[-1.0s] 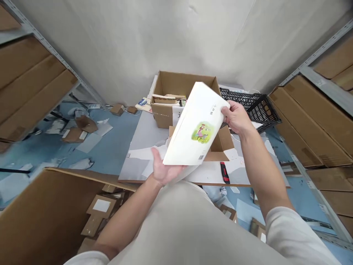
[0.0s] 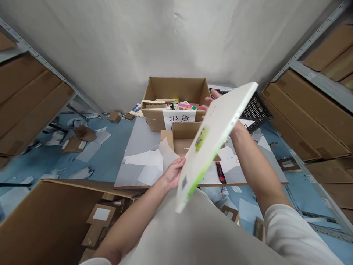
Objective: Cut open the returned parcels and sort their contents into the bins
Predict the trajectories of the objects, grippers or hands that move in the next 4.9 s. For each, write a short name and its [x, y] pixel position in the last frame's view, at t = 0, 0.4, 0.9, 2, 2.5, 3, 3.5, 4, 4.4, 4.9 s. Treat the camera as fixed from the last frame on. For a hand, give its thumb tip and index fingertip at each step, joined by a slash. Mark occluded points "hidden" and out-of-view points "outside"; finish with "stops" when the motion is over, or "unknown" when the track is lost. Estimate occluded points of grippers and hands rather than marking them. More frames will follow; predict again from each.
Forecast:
green and white picture book: [212, 141] [200, 136] [204, 144] [189, 108] stops
white wrapping sheet: [168, 155] [168, 155] [168, 155] [156, 162] [153, 153] [163, 151] [176, 148] [246, 198] [262, 241] [293, 251]
open empty cardboard box: [185, 141] [185, 141] [185, 141] [185, 141] [185, 141] [201, 139] [217, 137] [315, 244] outside [291, 252]
left hand: [186, 159]/[192, 158] [182, 158]/[189, 152] [190, 160]/[190, 158] [167, 175]/[155, 162] [157, 157]/[161, 160] unknown
right hand: [213, 105]/[211, 96] [223, 112]/[222, 113] [231, 118]/[222, 118] [212, 107]/[214, 102] [219, 162]/[222, 157] unknown

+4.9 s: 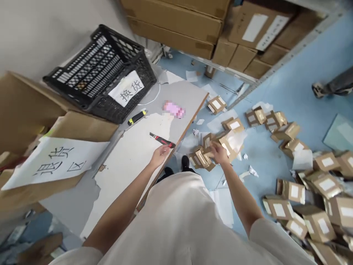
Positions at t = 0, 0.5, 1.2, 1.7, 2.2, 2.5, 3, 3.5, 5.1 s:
parcel with yellowish tape: hidden hidden hidden [159, 200] [159, 200] [159, 200] [159, 202] [155, 206] [155, 231]
left hand: [171, 151]/[169, 147] [141, 198]/[141, 198] [116, 244]/[116, 240] outside outside [160, 255]/[162, 251] [166, 219]/[169, 215] unknown

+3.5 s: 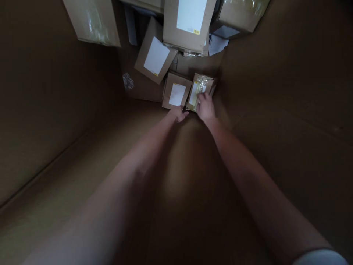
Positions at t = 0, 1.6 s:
parcel with yellowish tape: [201, 92] [188, 102]
right hand: [195, 107]/[193, 98] [219, 130]/[222, 113]

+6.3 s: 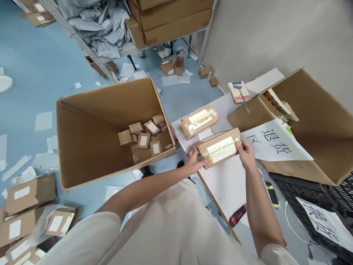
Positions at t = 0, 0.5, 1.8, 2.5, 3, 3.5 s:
thick taped cardboard parcel: [220, 149] [209, 139] hidden hidden hidden [206, 135]
slim white-labelled parcel: [158, 119] [158, 119] hidden [164, 123] [160, 135] [151, 151]
right hand: [237, 143]/[237, 137] [220, 132]/[224, 125] unknown

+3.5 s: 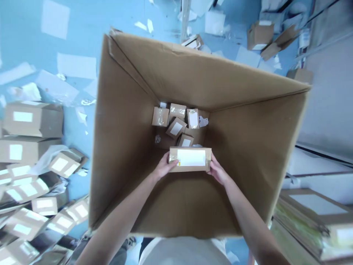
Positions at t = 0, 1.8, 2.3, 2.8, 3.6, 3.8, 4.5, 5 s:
slim white-labelled parcel: [190, 159] [256, 237] [246, 236] [244, 220] [244, 219] [242, 217] [248, 221] [255, 226]
left hand: [178, 161]/[172, 153] outside outside outside outside outside/[285, 260] outside outside
right hand: [209, 163]/[209, 151] outside outside outside outside outside outside outside

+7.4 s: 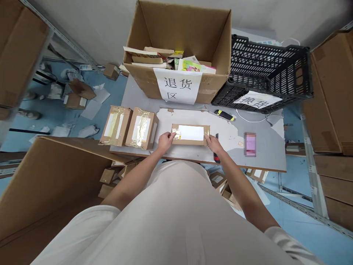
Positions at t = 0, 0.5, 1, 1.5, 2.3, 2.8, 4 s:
red and black utility knife: [217, 149] [217, 149] [221, 132] [176, 131] [180, 129] [187, 131] [231, 140]
left hand: [175, 133]/[172, 140] [173, 131]/[172, 137] [181, 145]/[185, 140] [181, 144]/[186, 140] [181, 143]/[185, 140] [181, 144]/[185, 140] [189, 145]/[184, 123]
right hand: [205, 135]/[206, 141] [211, 138]/[209, 139] [222, 141]/[224, 131] [195, 138]/[182, 133] [196, 137]/[182, 133] [195, 137]/[185, 133] [219, 147]/[220, 138]

